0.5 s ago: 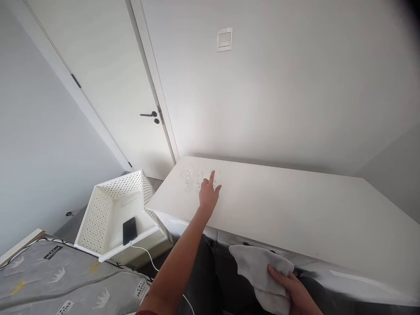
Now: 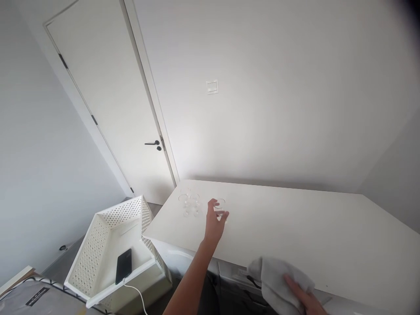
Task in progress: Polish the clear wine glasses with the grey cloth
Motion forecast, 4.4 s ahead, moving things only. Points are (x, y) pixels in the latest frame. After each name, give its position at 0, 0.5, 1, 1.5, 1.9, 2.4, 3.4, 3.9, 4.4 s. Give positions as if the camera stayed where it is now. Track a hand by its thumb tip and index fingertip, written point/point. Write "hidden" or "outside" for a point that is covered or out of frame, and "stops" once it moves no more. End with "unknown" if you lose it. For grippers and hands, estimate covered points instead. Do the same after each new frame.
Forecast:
grey cloth: (279, 282) (254, 244) (262, 213) (265, 200) (263, 198) (262, 195) (264, 199) (263, 198) (259, 194)
clear wine glass: (220, 208) (231, 227) (244, 213) (246, 202) (251, 203) stops
left hand: (225, 211)/(218, 202) (240, 245)/(247, 230) (247, 218)/(244, 209) (253, 204)/(249, 198) (255, 204)/(251, 198) (253, 202)/(248, 196) (254, 203)/(249, 198) (254, 202)/(249, 198) (252, 197)/(251, 202)
right hand: (287, 286)/(282, 266) (252, 246)/(250, 239) (260, 210)/(258, 200) (265, 195)/(260, 187) (266, 195)/(261, 191) (264, 192)/(258, 189) (265, 190)/(261, 189) (266, 190)/(262, 188) (266, 190)/(257, 186)

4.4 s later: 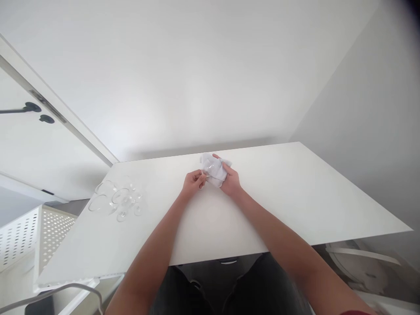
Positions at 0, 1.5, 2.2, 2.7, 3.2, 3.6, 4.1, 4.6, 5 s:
grey cloth: (215, 169) (216, 172) (207, 172) (207, 175) (202, 189) (208, 191) (216, 170) (214, 174) (218, 170)
clear wine glass: (209, 173) (212, 174) (196, 164) (204, 167) (198, 171) stops
left hand: (207, 175)/(206, 181) (209, 180)/(206, 181) (199, 169)/(200, 174) (203, 175)/(205, 174) (198, 172)/(198, 163) (196, 172)/(199, 164) (197, 172)/(193, 162) (202, 176)/(191, 164) (206, 179)/(194, 169)
right hand: (222, 162)/(211, 159) (220, 162)/(212, 167) (207, 178)/(199, 171) (203, 176)/(205, 174) (201, 179)/(204, 181) (204, 179)/(205, 183) (221, 163)/(218, 167) (213, 169)/(214, 166) (214, 169)/(216, 166)

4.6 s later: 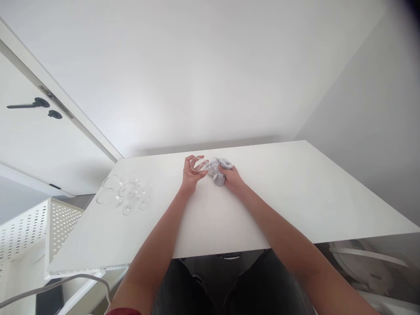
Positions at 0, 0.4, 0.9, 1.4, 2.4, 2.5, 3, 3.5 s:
grey cloth: (219, 171) (223, 166) (226, 167) (228, 167) (224, 169) (224, 170) (220, 172) (210, 183)
right hand: (218, 165)/(219, 162) (219, 165)/(221, 162) (219, 167)/(223, 164) (219, 167)/(223, 163) (218, 167)/(221, 164) (218, 168)/(220, 165) (219, 177)/(217, 175) (213, 187)/(205, 178)

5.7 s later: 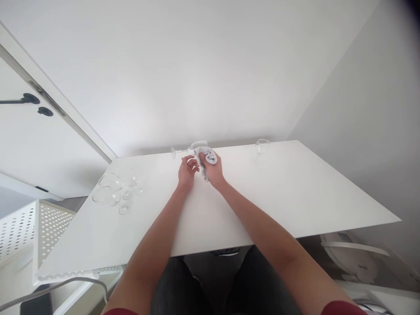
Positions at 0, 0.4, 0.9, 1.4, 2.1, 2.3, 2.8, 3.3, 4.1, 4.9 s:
grey cloth: (186, 168) (206, 169) (208, 157) (200, 162) (201, 162) (202, 163) (200, 164) (202, 165) (204, 165) (215, 161)
clear wine glass: (192, 152) (191, 162) (194, 161) (194, 160) (195, 162) (196, 164) (195, 164) (196, 165) (199, 165) (212, 167)
left hand: (188, 156)/(195, 159) (183, 155)/(188, 155) (193, 158)/(190, 155) (193, 157)/(194, 156) (193, 157)/(192, 156) (194, 158)/(192, 158) (191, 158)/(193, 161) (192, 157)/(194, 162) (195, 158)/(196, 162) (210, 170)/(212, 168)

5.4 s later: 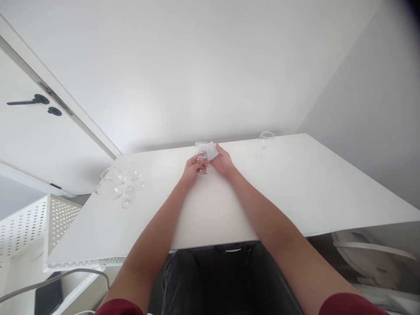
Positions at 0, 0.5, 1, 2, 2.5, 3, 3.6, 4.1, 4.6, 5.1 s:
grey cloth: (209, 151) (211, 153) (210, 147) (209, 145) (206, 150) (203, 158) (201, 168) (197, 166) stops
clear wine glass: (203, 154) (205, 156) (204, 151) (206, 149) (203, 154) (196, 151) (194, 157) (188, 156) (190, 156) (191, 156)
left hand: (203, 157)/(205, 154) (206, 159)/(209, 167) (202, 155)/(207, 159) (210, 166)/(208, 168) (209, 161)/(207, 165) (200, 158)/(196, 167) (193, 152)/(196, 150) (186, 150)/(192, 150) (186, 151)/(195, 150) (192, 152)/(194, 150)
right hand: (217, 144)/(210, 144) (215, 148)/(205, 150) (214, 146)/(207, 145) (206, 155)/(202, 148) (210, 146)/(205, 150) (201, 156)/(199, 159) (198, 166)/(197, 166) (196, 159)/(195, 162) (193, 162)/(197, 163) (196, 161)/(203, 163)

